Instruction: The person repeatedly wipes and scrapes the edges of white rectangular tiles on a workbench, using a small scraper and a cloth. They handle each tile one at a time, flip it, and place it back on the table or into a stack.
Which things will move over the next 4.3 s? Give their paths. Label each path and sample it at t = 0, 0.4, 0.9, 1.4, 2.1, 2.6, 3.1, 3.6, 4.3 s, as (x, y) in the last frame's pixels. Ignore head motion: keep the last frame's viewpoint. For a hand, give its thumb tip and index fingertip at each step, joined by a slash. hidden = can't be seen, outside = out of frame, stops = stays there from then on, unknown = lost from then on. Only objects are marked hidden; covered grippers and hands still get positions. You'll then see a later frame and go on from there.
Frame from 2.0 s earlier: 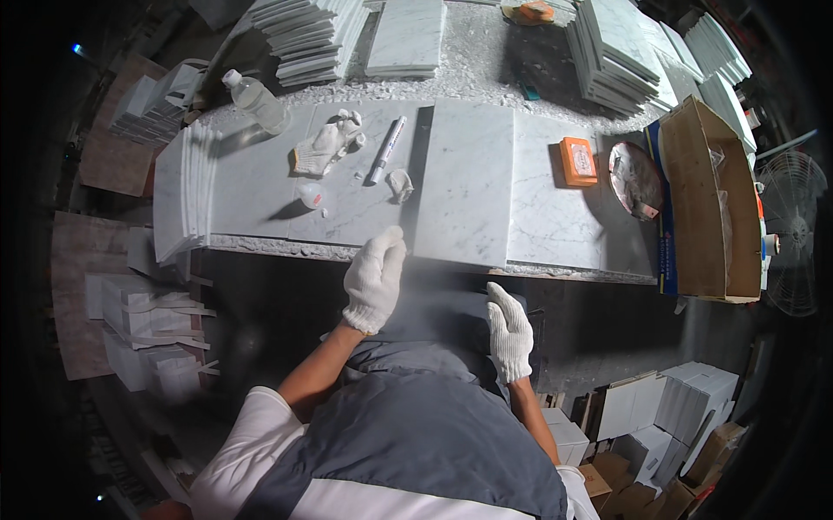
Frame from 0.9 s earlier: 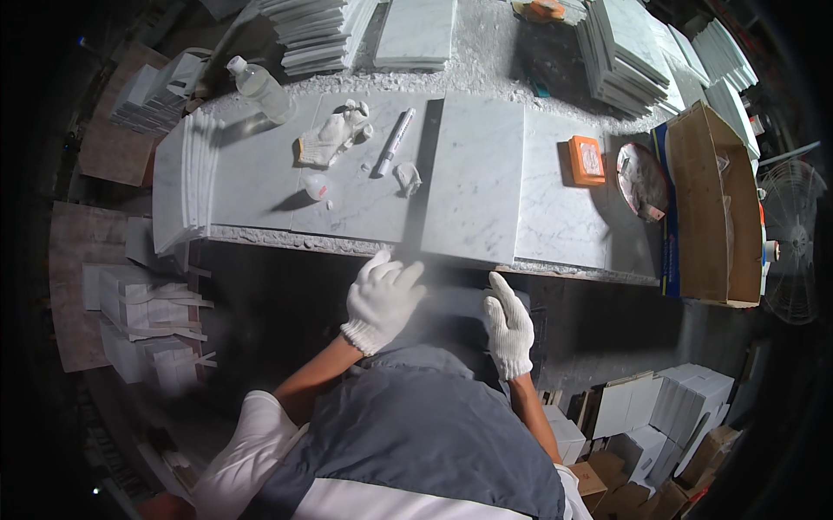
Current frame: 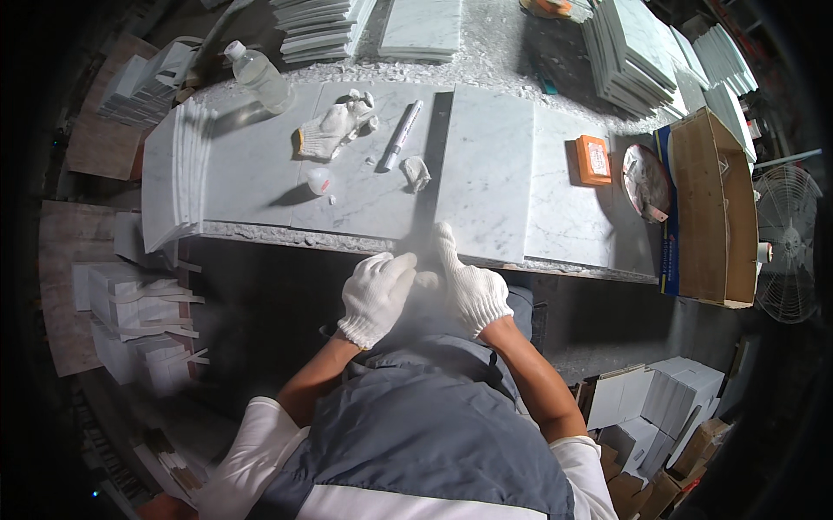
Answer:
white marble tile: (487, 170) (487, 170) (487, 170) (487, 170) (487, 170) (487, 170) (485, 170) (487, 164) (536, 68)
left hand: (412, 273)/(410, 259) (407, 277)/(405, 264) (425, 277)/(424, 260) (450, 269)/(456, 233) (432, 253)/(422, 232) (443, 234)/(421, 208) (446, 222)/(422, 206) (450, 200)/(445, 195) (502, 86)/(473, 86)
right hand: (443, 279)/(450, 223) (445, 328)/(464, 289) (460, 323)/(467, 293) (474, 318)/(479, 291) (519, 281)/(536, 256) (499, 270)/(522, 245) (487, 271)/(514, 244) (492, 265)/(509, 242) (535, 192)/(538, 170)

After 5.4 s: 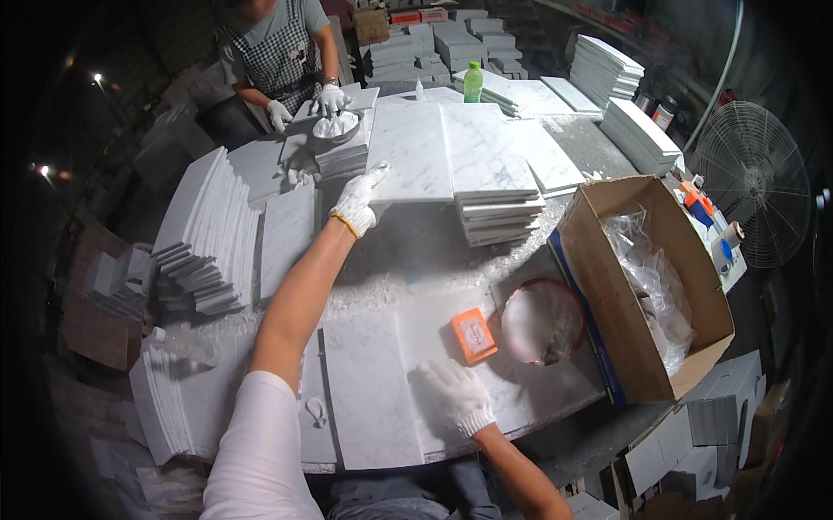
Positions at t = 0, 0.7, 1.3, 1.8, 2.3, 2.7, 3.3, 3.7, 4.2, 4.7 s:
white marble tile: (409, 151) (428, 145) (481, 135) (480, 157) stops
left hand: (383, 169)/(386, 166) (400, 157)/(406, 154) (458, 136)/(459, 141) (431, 197)/(428, 177) (413, 412)/(416, 377) (401, 332)/(390, 295) (402, 512)/(402, 505) (405, 513)/(405, 509) (412, 485)/(412, 468) (420, 408)/(420, 374)
right hand: (432, 390)/(424, 380) (432, 390)/(425, 373) (430, 393)/(423, 373) (434, 388)/(424, 369) (469, 390)/(465, 373) (471, 393)/(467, 382) (471, 434)/(475, 415) (452, 461)/(458, 446) (453, 455)/(460, 444) (450, 455)/(450, 456)

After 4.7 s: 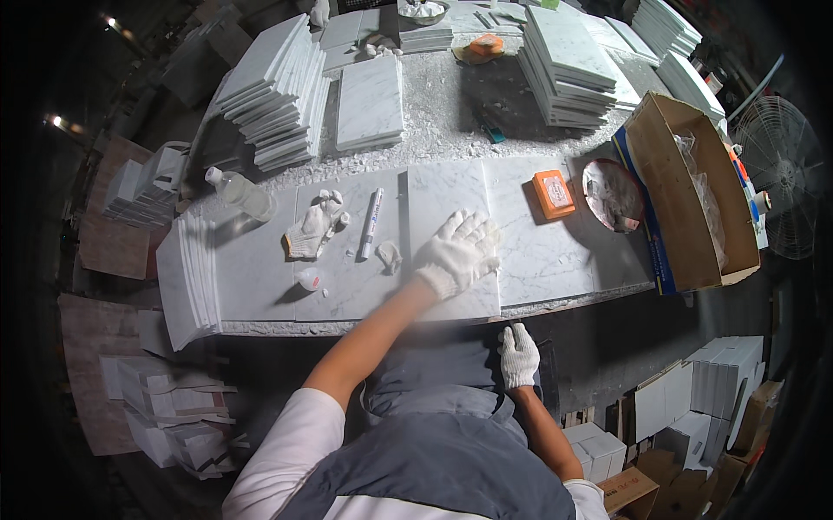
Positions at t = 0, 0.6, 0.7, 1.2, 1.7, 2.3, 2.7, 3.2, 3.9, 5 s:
left hand: (494, 263)/(495, 230) (460, 237)/(449, 210) (449, 211)/(429, 182) (475, 209)/(472, 173) (496, 220)/(483, 183) (502, 385)/(511, 344) (468, 370)/(460, 369) (458, 354)/(464, 336) (438, 337)/(433, 313) (438, 311)/(430, 283)

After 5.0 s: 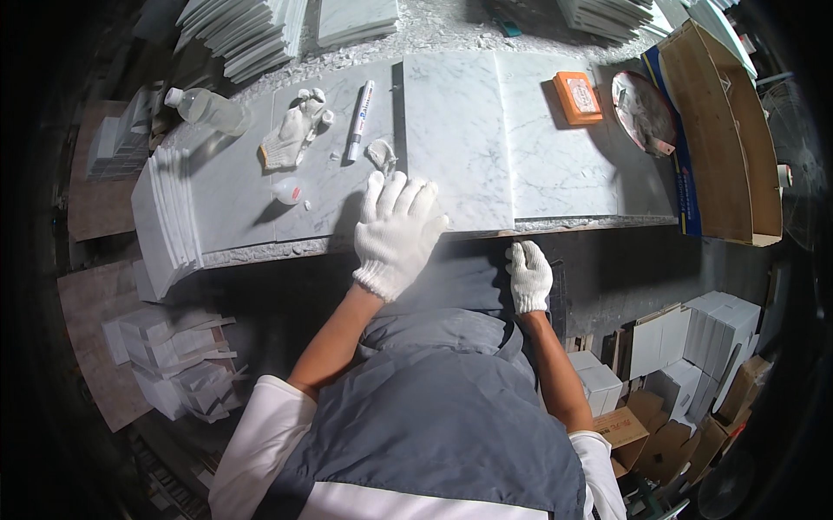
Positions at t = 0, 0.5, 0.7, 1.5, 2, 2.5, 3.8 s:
white marker pen: (359, 121) (359, 121) (359, 121) (362, 112) (374, 110) (380, 126) (507, 277)
left hand: (440, 222)/(431, 188) (440, 233)/(432, 202) (442, 216)/(429, 196) (367, 144)/(354, 141) (364, 140)/(351, 137) (366, 171)/(349, 145) (472, 314)/(446, 311)
right hand: (514, 245)/(510, 247) (515, 244)/(509, 248) (514, 244)/(510, 248) (514, 245)/(509, 245) (506, 270)/(498, 257) (462, 274)/(456, 251) (482, 276)/(471, 281)

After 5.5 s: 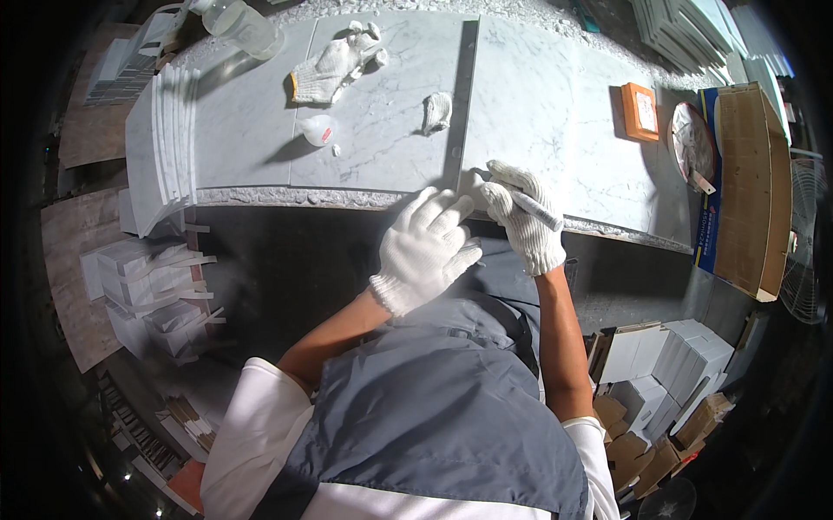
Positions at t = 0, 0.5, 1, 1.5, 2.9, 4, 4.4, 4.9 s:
white marble tile: (519, 114) (519, 114) (519, 114) (519, 114) (519, 114) (503, 97) outside outside
white marker pen: (519, 201) (563, 244) (567, 256) (552, 259) (387, 86) stops
left hand: (477, 251)/(460, 232) (468, 236)/(461, 216) (474, 208)/(471, 170) (477, 246)/(478, 213) (464, 200)/(450, 172) (424, 100)/(420, 107) (454, 28)/(448, 21) (472, 23)/(468, 16)
right hand: (483, 195)/(494, 167) (551, 216)/(533, 203) (555, 232)/(537, 216) (537, 249)/(517, 226) (527, 226)/(555, 203) (540, 101)/(526, 102) (581, 6)/(564, 12) outside

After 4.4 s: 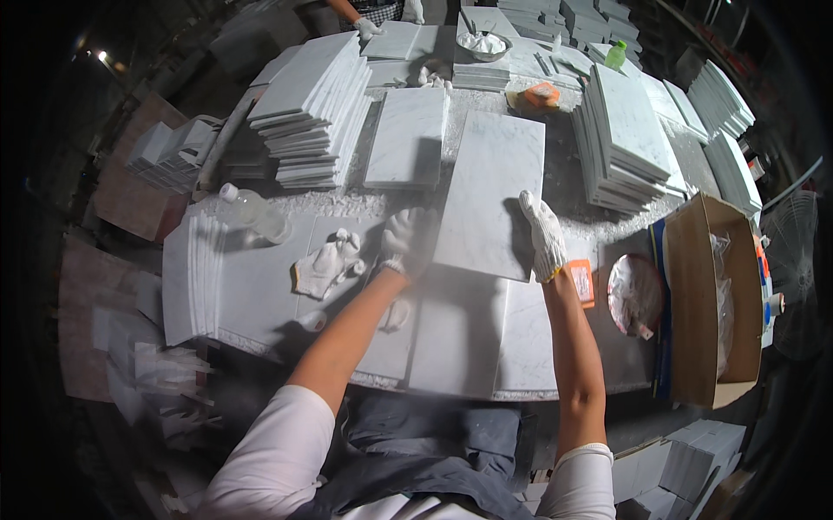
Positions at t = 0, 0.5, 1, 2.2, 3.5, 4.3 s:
white marble tile: (492, 192) (476, 144) (477, 141) stops
left hand: (422, 227)/(418, 220) (434, 225)/(431, 218) (432, 229)/(433, 218) (432, 230)/(430, 224) (427, 229)/(427, 217) (443, 186)/(435, 152)
right hand: (519, 198)/(508, 202) (501, 137)/(493, 145) (501, 133)/(493, 138) (496, 142)/(489, 146) (502, 132)/(490, 140) (498, 130)/(485, 138)

